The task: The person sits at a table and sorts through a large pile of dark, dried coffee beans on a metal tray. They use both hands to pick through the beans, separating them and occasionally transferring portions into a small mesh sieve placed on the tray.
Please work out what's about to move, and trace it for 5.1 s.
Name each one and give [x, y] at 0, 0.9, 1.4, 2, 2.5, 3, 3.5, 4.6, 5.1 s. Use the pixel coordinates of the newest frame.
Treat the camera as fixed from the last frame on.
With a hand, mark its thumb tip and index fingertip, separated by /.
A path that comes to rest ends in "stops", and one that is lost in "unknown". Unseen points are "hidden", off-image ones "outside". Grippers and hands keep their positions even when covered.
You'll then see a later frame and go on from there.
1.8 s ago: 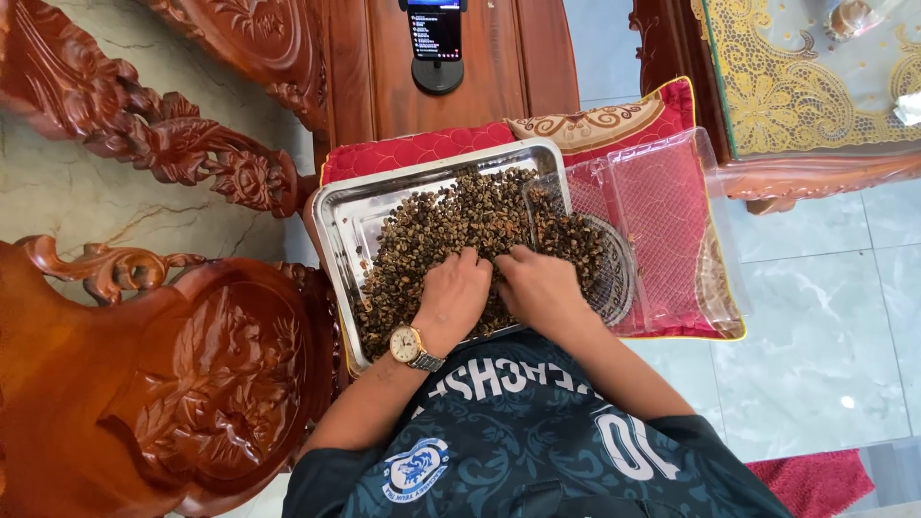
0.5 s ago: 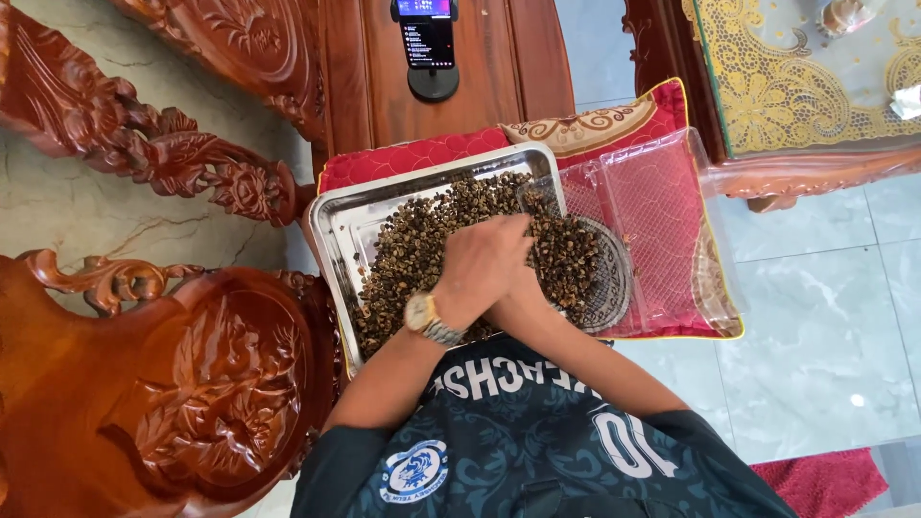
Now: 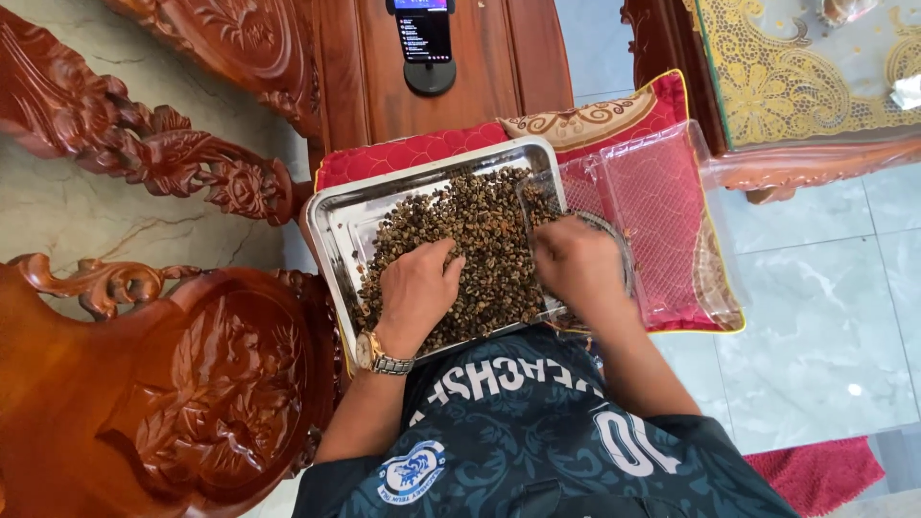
left hand: [462, 262]/[454, 247] [451, 262]/[457, 261] [494, 243]/[499, 238] [515, 240]/[514, 224] [465, 286]/[461, 268] [468, 280]/[463, 262] [482, 288]/[476, 271] [447, 264]/[446, 260] [448, 253]/[456, 244]
right hand: [535, 249]/[534, 244] [481, 270]/[483, 270] [481, 276]/[486, 282] [486, 276]/[493, 274] [480, 271]/[474, 265] [502, 263]/[497, 257] [542, 253]/[536, 246] [473, 274]/[473, 273] [458, 266]/[454, 250]

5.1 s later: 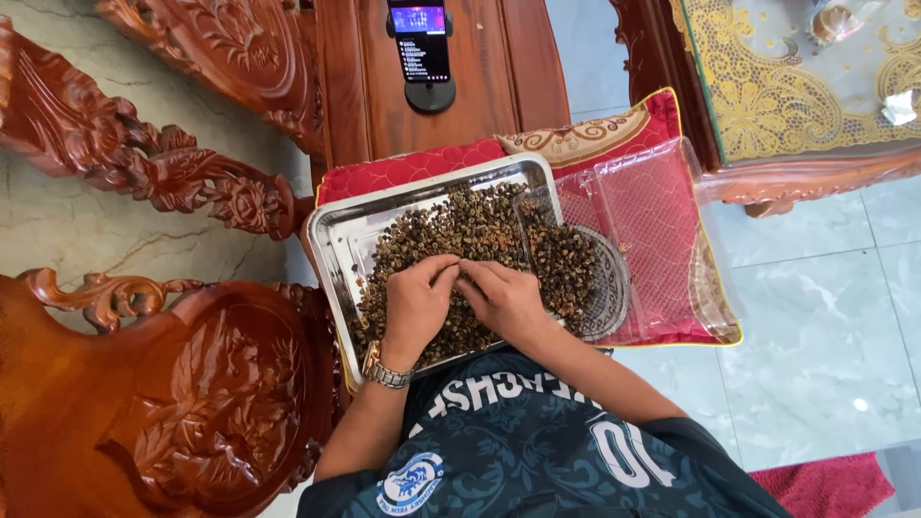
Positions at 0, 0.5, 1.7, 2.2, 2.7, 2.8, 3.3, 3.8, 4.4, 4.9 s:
left hand: [448, 263]/[456, 255] [452, 269]/[461, 251] [442, 267]/[444, 261] [470, 266]/[478, 257] [452, 261]/[462, 255] [470, 258]/[480, 250] [528, 243]/[538, 219] [443, 302]/[433, 284] [459, 276]/[463, 267] [461, 256]/[464, 248]
right hand: [459, 277]/[454, 261] [461, 274]/[455, 263] [488, 272]/[482, 268] [494, 271]/[492, 251] [473, 304]/[475, 285] [471, 306]/[475, 291] [476, 300]/[481, 301] [550, 247]/[552, 232] [473, 285]/[467, 261] [474, 290]/[472, 282]

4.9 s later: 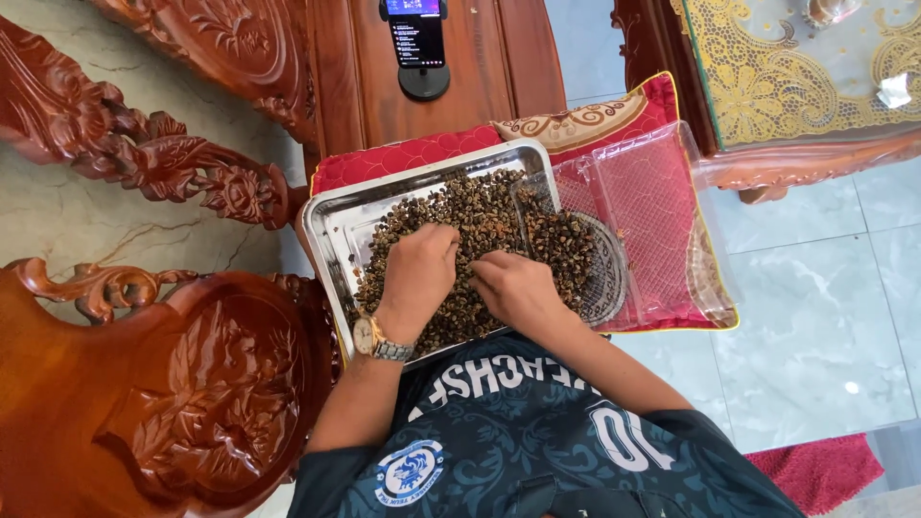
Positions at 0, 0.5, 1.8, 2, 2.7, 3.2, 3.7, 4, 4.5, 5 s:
left hand: [459, 244]/[462, 236] [568, 221]/[586, 214] [451, 277]/[453, 275] [452, 273]/[452, 269] [459, 274]/[453, 262] [466, 282]/[460, 273] [467, 274]/[460, 268] [449, 274]/[441, 262] [444, 276]/[439, 269] [466, 263]/[473, 251]
right hand: [473, 278]/[470, 270] [471, 284]/[476, 283] [477, 277]/[472, 272] [475, 275]/[477, 278] [567, 222]/[582, 191] [480, 278]/[478, 267] [486, 260]/[480, 253] [581, 226]/[587, 204] [478, 279]/[474, 258] [476, 259]/[470, 253]

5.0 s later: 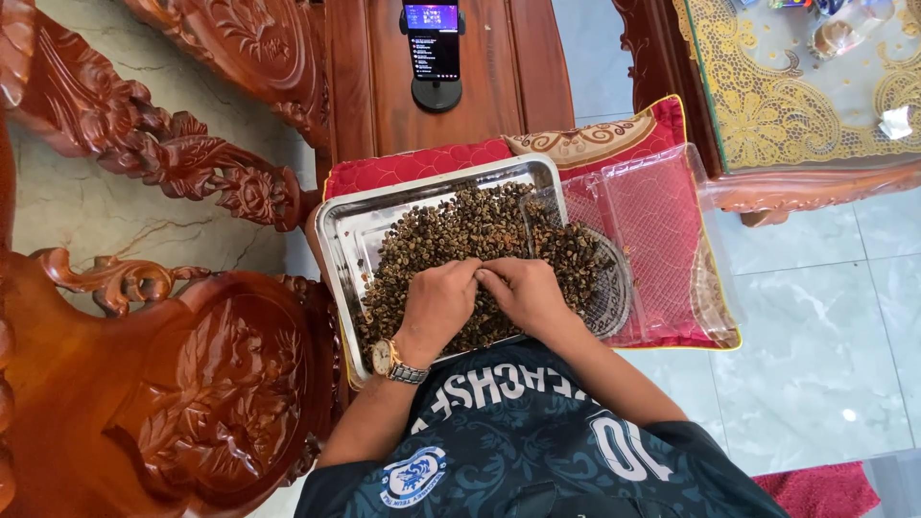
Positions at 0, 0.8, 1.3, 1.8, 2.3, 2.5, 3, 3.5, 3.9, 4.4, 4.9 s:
small dark coffee bean: hidden hidden hidden hidden [461, 256] [462, 254] [482, 260] hidden hidden hidden hidden
left hand: [474, 273]/[481, 261] [469, 272]/[476, 250] [444, 269]/[440, 251] [463, 287]/[462, 274] [458, 263]/[462, 255] [460, 263]/[457, 238] [463, 263]/[462, 232] [450, 283]/[442, 266] [462, 274]/[465, 269] [496, 252]/[496, 243] [517, 259]/[510, 242]
right hand: [484, 270]/[478, 264] [505, 260]/[495, 256] [570, 246]/[569, 232] [484, 294]/[478, 268] [471, 283]/[462, 255] [471, 276]/[460, 256] [490, 266]/[481, 261] [585, 240]/[587, 225] [481, 297]/[476, 279] [479, 300]/[476, 289] [483, 298]/[490, 305]

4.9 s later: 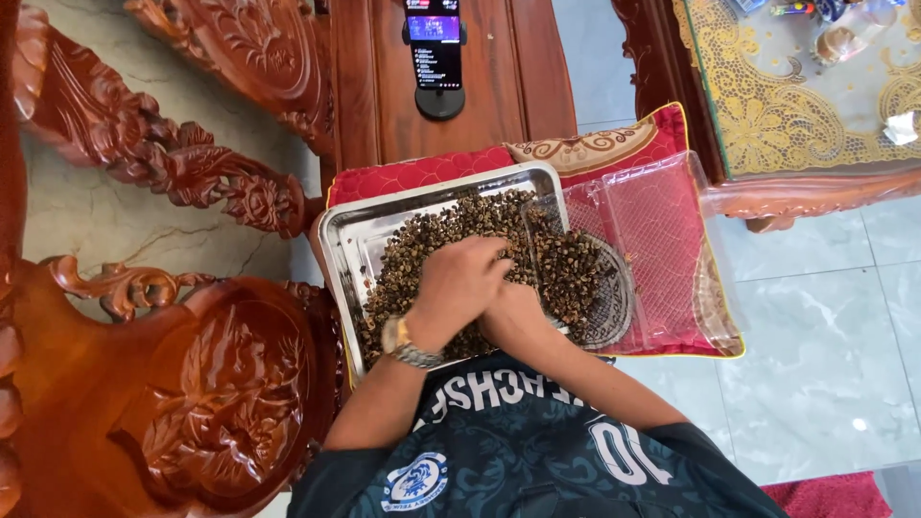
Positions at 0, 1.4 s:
left hand: [516, 266]/[510, 250] [464, 272]/[467, 261]
right hand: [485, 304]/[492, 311] [488, 291]/[485, 271]

